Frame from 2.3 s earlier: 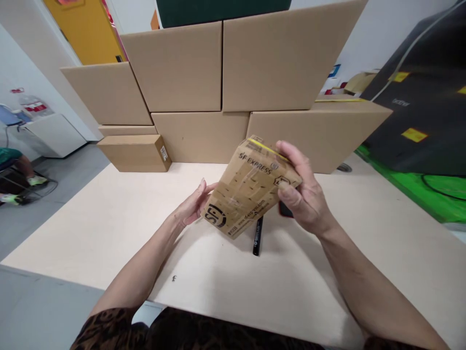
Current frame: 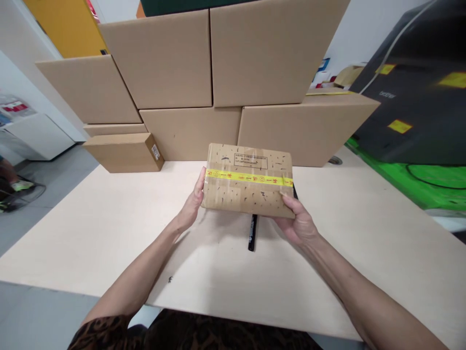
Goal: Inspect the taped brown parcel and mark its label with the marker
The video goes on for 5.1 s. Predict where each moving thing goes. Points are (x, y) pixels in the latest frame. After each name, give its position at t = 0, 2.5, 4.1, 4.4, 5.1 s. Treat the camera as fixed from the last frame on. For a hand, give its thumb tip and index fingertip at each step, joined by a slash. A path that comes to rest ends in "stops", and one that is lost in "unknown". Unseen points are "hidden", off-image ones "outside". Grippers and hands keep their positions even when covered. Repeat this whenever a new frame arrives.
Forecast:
brown cardboard parcel with yellow tape: (248, 181) (251, 190) (239, 191) (242, 194) (241, 196)
left hand: (202, 189)/(209, 167) (214, 188)/(209, 166) (199, 173)/(213, 173) (187, 182)/(198, 164) (205, 182)/(202, 168)
right hand: (279, 191)/(269, 187) (281, 194)/(270, 184) (280, 195)/(262, 183) (282, 190)/(262, 184) (261, 221)/(275, 173)

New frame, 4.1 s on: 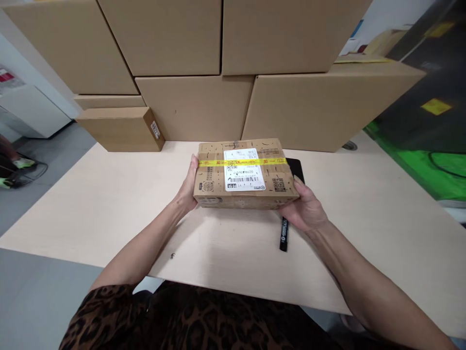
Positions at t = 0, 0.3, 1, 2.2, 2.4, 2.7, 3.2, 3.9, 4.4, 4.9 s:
brown cardboard parcel with yellow tape: (244, 174) (247, 177) (246, 179) (266, 185) (262, 186) (252, 175) (257, 170) (241, 166) (252, 157) (256, 162)
left hand: (202, 152)/(216, 154) (189, 161)/(201, 144) (208, 162)/(205, 148) (210, 185)/(217, 146) (226, 200)/(223, 149) (216, 172)/(215, 146) (212, 163)/(209, 150) (206, 166)/(205, 159) (228, 181)/(221, 159) (226, 191)/(222, 155)
right hand: (289, 179)/(268, 166) (291, 173)/(269, 167) (265, 205)/(284, 155) (297, 187)/(292, 179) (296, 180)/(289, 176) (280, 188)/(274, 169) (288, 176)/(275, 171) (285, 185)/(278, 167) (279, 181)/(268, 176) (281, 174)/(266, 175)

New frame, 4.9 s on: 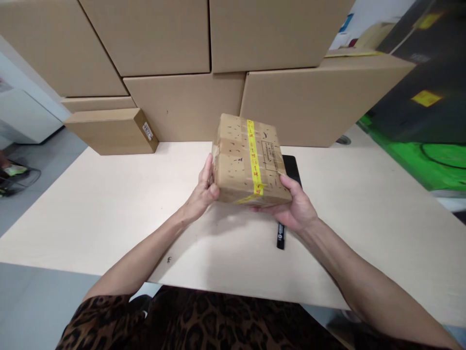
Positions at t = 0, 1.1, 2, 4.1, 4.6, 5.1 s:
brown cardboard parcel with yellow tape: (250, 160) (270, 144) (256, 166) (247, 175) (238, 180) (237, 161)
left hand: (221, 192)/(216, 154) (218, 186)/(215, 160) (227, 212)/(208, 162) (202, 168)/(206, 144) (184, 154)/(200, 154) unknown
right hand: (276, 172)/(262, 174) (257, 206)/(258, 171) (311, 166)/(274, 154) unknown

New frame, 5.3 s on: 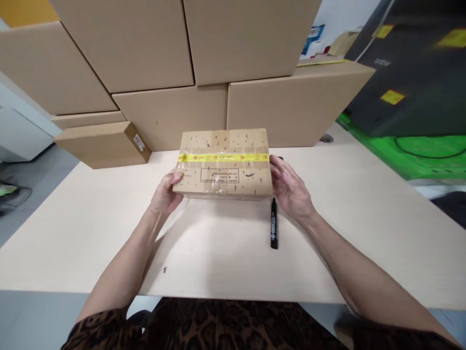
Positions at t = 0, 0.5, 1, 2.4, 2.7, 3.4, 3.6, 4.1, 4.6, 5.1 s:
brown cardboard parcel with yellow tape: (224, 164) (230, 175) (237, 187) (245, 186) (240, 181) (232, 181) (235, 182) (241, 165) (227, 180) (241, 188)
left hand: (183, 174)/(191, 161) (192, 179)/(202, 167) (198, 187)/(200, 164) (196, 203)/(199, 155) (205, 213)/(188, 148) (216, 209)/(211, 193) (217, 209)/(226, 211) (213, 210)/(208, 168) (206, 198)/(199, 159) (207, 226)/(197, 144)
right hand: (276, 171)/(267, 155) (266, 188)/(254, 161) (257, 196)/(251, 171) (264, 202)/(258, 179) (255, 212)/(251, 185) (293, 158)/(263, 159) (276, 164)/(262, 167) (272, 178)/(271, 158) (249, 223)/(263, 168) (265, 243)/(305, 172)

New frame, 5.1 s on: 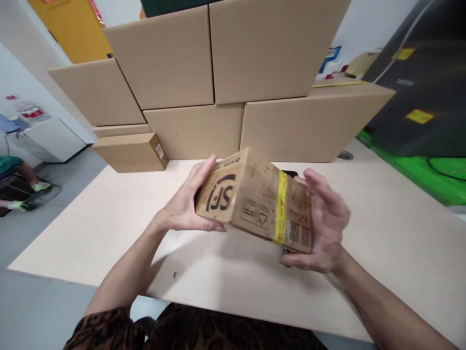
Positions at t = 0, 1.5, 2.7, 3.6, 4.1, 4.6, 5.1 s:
brown cardboard parcel with yellow tape: (256, 199) (238, 187) (250, 196) (254, 184) (258, 190) (255, 187) (246, 189)
left hand: (221, 234)/(216, 156) (203, 176)/(231, 184) (221, 184)/(231, 198) (195, 171)/(214, 175) (202, 177)/(218, 171) (213, 187)/(215, 173) (212, 184)/(208, 177)
right hand: (278, 257)/(321, 188) (275, 220)/(274, 173) (257, 218)/(255, 215) (265, 215)/(305, 167) (281, 195)/(281, 183) (288, 184)/(278, 185) (277, 198)/(267, 185)

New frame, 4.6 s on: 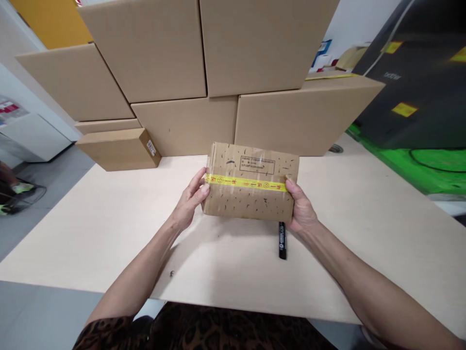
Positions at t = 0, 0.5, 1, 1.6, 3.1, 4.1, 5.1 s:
brown cardboard parcel with yellow tape: (250, 183) (242, 184) (243, 180) (238, 177) (244, 169) (240, 167) (227, 172)
left hand: (208, 184)/(209, 169) (206, 181)/(203, 174) (186, 177)/(202, 160) (172, 174)/(202, 164) (215, 204)/(203, 163) (212, 190)/(211, 173) (171, 170)/(202, 171)
right hand: (282, 178)/(272, 179) (272, 193)/(262, 180) (286, 174)/(265, 184) (297, 175)/(268, 186) (295, 172)/(288, 191) (302, 169)/(280, 171) (276, 228)/(272, 210)

